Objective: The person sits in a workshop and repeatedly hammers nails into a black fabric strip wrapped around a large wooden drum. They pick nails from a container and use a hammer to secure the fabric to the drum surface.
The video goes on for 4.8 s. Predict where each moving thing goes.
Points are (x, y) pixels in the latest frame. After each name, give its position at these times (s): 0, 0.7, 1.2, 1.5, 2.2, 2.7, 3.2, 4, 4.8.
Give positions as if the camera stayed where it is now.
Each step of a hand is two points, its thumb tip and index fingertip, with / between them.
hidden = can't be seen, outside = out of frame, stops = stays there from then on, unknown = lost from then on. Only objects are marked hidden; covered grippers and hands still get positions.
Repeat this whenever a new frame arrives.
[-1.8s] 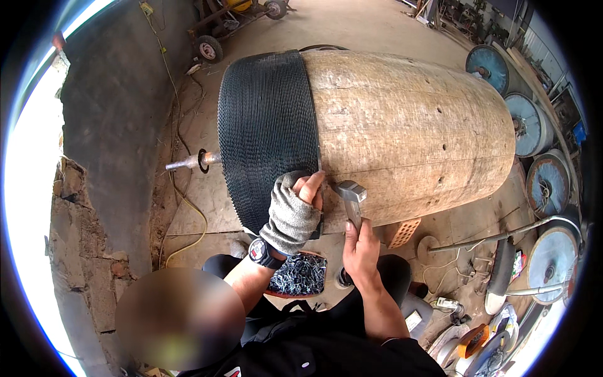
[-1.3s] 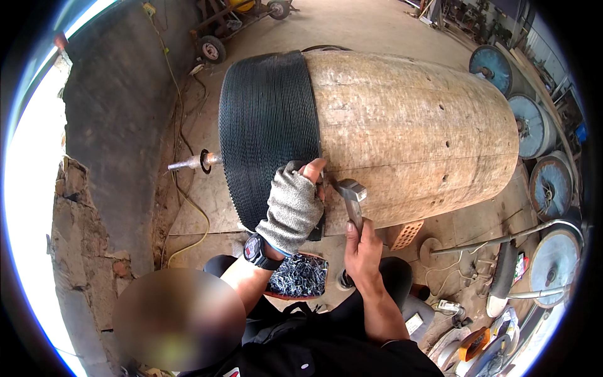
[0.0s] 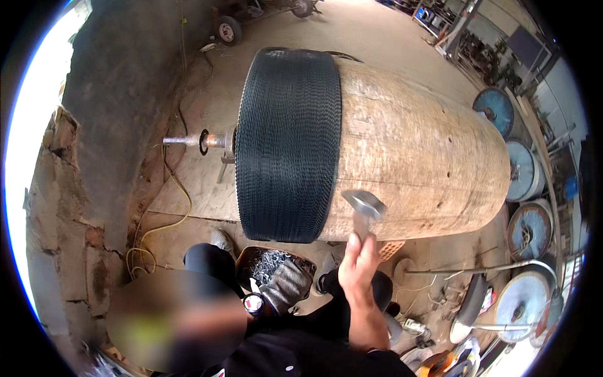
steel hammer: (364, 210) (368, 211) (405, 250) (393, 235) (376, 236) (350, 215) (353, 215) (363, 225) (390, 260)
large wooden drum wrapped with black strip: (369, 149) (369, 149) (369, 149) (369, 149) (371, 155) (370, 163) stops
left hand: (293, 266)/(283, 263) (308, 269)/(292, 269) (309, 276)/(312, 266) (302, 230)/(314, 210) (276, 145)/(286, 131) (320, 210)/(337, 190) (329, 198)/(336, 169) (311, 273)/(312, 264) (294, 270)/(284, 266)
right hand: (355, 236)/(358, 236) (356, 240)/(356, 243) (364, 243)/(365, 241) (366, 243)/(365, 243) (352, 236)/(359, 226) (343, 241)/(348, 241) (344, 242)/(351, 240) (351, 248)/(356, 245) (362, 262)/(361, 262)

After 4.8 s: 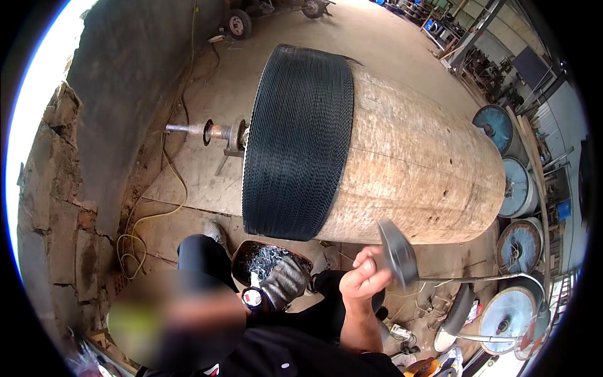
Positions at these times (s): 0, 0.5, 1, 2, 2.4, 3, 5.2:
steel hammer: (396, 254) (356, 202) (381, 226) (349, 216) (350, 216) (352, 214) (383, 242)
left hand: (289, 263)/(279, 259) (305, 272)/(290, 276) (306, 206)/(318, 192) (312, 188)/(330, 179) (321, 200)/(337, 181) (330, 195)/(336, 166) (286, 168)/(301, 152)
right hand: (367, 255)/(364, 256) (352, 234)/(356, 236) (358, 241)/(360, 244) (339, 239)/(348, 238) (341, 241)/(349, 239) (343, 238)/(351, 237) (351, 243)/(354, 243)

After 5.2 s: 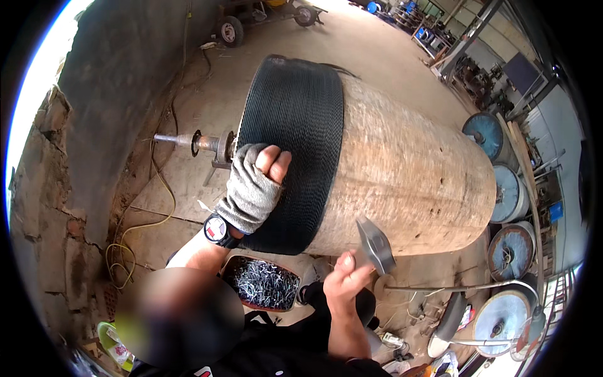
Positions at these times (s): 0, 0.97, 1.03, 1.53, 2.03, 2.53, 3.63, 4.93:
steel hammer: (373, 247) (334, 229) (335, 228) (343, 235) (350, 237) (377, 261) (341, 223) (326, 235)
large wooden drum wrapped with black strip: (363, 164) (355, 174) stops
left hand: (270, 170)/(286, 153) (307, 217)/(323, 193) (308, 215)/(323, 190) (314, 210)/(322, 183) (285, 288)/(279, 284) (274, 284)/(265, 283) (292, 280)/(294, 271) (301, 231)/(317, 211)
right hand: (340, 249)/(343, 249) (327, 253)/(334, 252) (327, 253)/(334, 251) (331, 253)/(336, 254) (336, 260)/(339, 257) (350, 263)/(350, 264) (331, 247)/(338, 250) (320, 259)/(328, 257)

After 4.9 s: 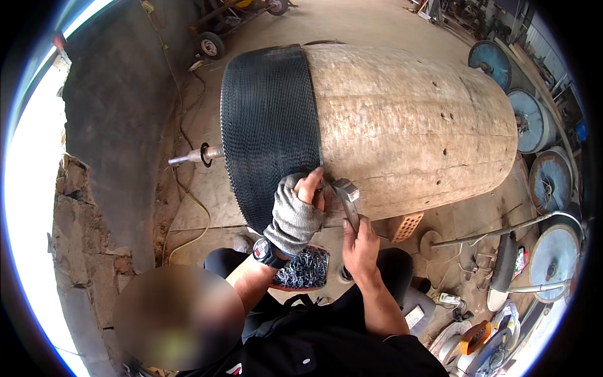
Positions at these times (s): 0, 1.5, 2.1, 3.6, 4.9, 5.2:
steel hammer: (347, 196) (383, 218) (391, 235) (359, 201) (352, 208) (353, 203)
left hand: (314, 196)/(320, 169) (323, 270)/(317, 265) (307, 260)/(296, 259) (273, 158)/(278, 138) (330, 199)/(327, 175) (331, 200)/(322, 171)
right hand: (346, 223)/(354, 219) (360, 234)/(365, 227) (359, 236)/(359, 232) (353, 226)/(359, 220) (349, 233)/(357, 228) (351, 234)/(358, 230)

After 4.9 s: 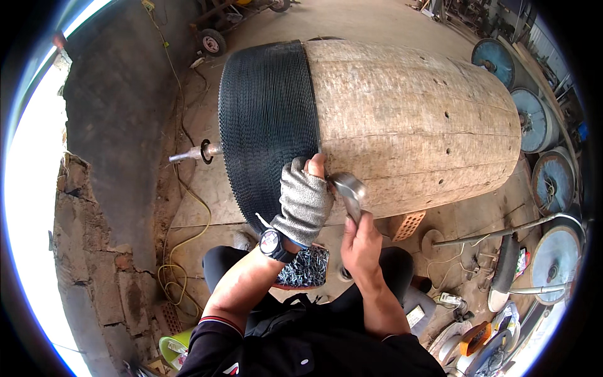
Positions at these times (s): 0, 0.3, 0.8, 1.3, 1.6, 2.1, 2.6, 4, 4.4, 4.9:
steel hammer: (350, 192) (350, 187) (381, 221) (356, 186) (363, 195) (354, 196) (391, 220) (361, 207) (358, 198) (347, 181)
left hand: (325, 181)/(320, 153) (326, 182)/(315, 148) (308, 259)/(300, 255) (306, 254)/(292, 260) (327, 260)/(313, 265) (286, 193)/(290, 172) (274, 167)/(280, 144) (295, 179)/(307, 160) (313, 184)/(318, 158) (323, 172)/(318, 142)
right hand: (346, 219)/(355, 214) (348, 221)/(356, 217) (354, 226)/(361, 218) (348, 216)/(358, 221) (354, 224)/(359, 222) (348, 222)/(357, 221) (356, 222)/(363, 218) (352, 233)/(359, 234) (348, 228)/(357, 226) (347, 215)/(352, 212)

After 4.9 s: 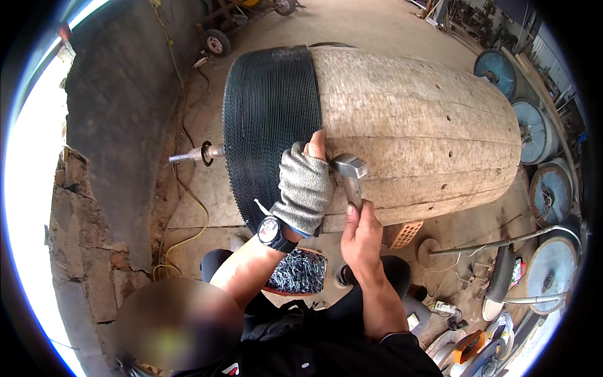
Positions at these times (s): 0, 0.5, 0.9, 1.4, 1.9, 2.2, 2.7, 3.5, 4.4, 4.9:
steel hammer: (350, 173) (353, 172) (378, 188) (360, 171) (387, 193) (372, 185) (357, 186) (353, 189) (391, 210) (353, 189)
left hand: (324, 163)/(318, 129) (319, 243)/(323, 225) (305, 263)/(293, 264) (315, 263)/(305, 269) (295, 203)/(301, 180) (274, 161)/(280, 138) (259, 143)/(266, 124) (318, 179)/(318, 144) (321, 257)/(322, 241) (300, 265)/(290, 267)
right hand: (349, 210)/(355, 208) (351, 207)/(354, 208) (364, 218)/(357, 215) (352, 204)/(356, 208) (368, 221)/(364, 226) (359, 216)/(360, 211) (347, 212)/(356, 210) (349, 222)/(357, 215) (360, 224)/(363, 221) (352, 223)/(355, 228)

